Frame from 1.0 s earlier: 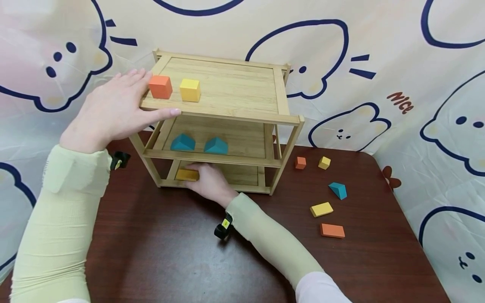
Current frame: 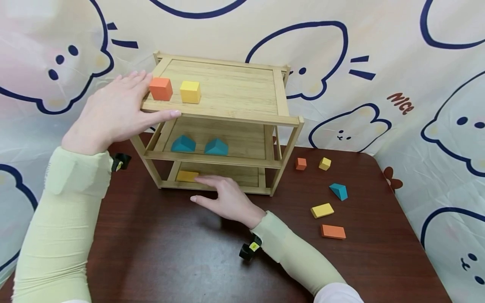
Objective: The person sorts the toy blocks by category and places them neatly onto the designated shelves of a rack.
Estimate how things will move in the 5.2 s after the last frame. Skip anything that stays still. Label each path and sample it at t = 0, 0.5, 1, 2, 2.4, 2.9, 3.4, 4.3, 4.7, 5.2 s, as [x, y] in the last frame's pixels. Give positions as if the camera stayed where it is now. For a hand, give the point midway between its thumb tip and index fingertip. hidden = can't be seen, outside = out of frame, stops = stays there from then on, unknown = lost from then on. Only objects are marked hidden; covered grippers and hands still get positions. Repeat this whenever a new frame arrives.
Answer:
right hand: [188, 188] [199, 189] [213, 186] [264, 163] [284, 155] [312, 148] [327, 146] [348, 154] [341, 167] [334, 183]

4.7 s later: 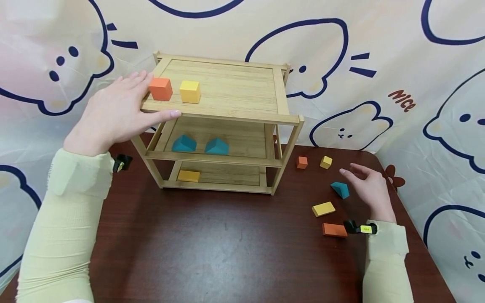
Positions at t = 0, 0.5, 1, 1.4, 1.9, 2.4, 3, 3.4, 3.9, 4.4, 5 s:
teal triangular block: [341, 189] [340, 189] [339, 187] [339, 186] [340, 181] [340, 178] [337, 173] [336, 172] [334, 168] [331, 163] [328, 162]
right hand: [342, 165] [335, 181] [338, 187] [338, 186] [338, 180] [338, 176] [335, 172] [334, 170] [332, 164] [328, 161] [324, 160]

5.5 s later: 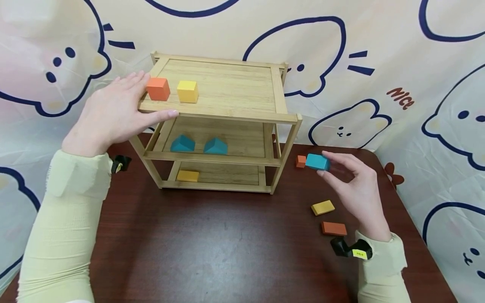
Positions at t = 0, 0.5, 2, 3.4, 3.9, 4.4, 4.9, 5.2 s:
teal triangular block: [318, 162] [306, 166] [262, 176] [243, 155] [241, 148] stops
right hand: [317, 160] [306, 166] [260, 177] [238, 154] [235, 147] stops

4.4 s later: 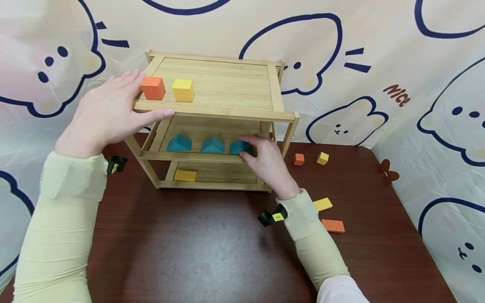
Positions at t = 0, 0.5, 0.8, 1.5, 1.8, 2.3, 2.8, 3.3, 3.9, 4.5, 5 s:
right hand: [234, 144] [235, 143] [235, 147] [246, 157] [256, 159] [274, 161] [300, 155] [320, 152] [327, 156] [327, 173] [319, 191]

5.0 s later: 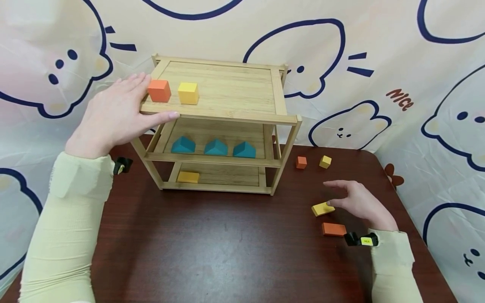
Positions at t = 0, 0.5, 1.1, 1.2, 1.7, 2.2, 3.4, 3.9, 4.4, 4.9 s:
yellow rectangular block: [323, 209] [323, 209] [322, 209] [322, 209] [321, 208] [319, 205] [312, 192] [306, 192] [301, 193] [295, 195]
right hand: [322, 194] [317, 206] [314, 207] [314, 207] [314, 207] [313, 207] [306, 192] [301, 192] [296, 193] [289, 196]

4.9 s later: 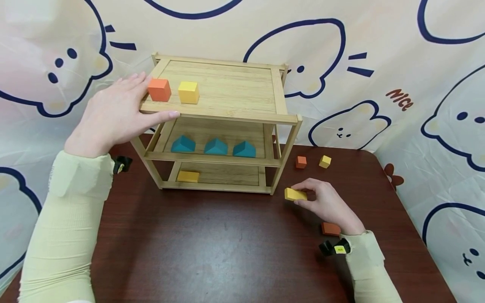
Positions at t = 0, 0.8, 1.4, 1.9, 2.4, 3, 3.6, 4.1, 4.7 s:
yellow rectangular block: [296, 194] [280, 202] [266, 208] [250, 213] [235, 210] [224, 204] [218, 195] [216, 187] [214, 180]
right hand: [289, 196] [273, 203] [259, 209] [243, 213] [227, 212] [216, 203] [210, 195] [207, 187] [207, 179]

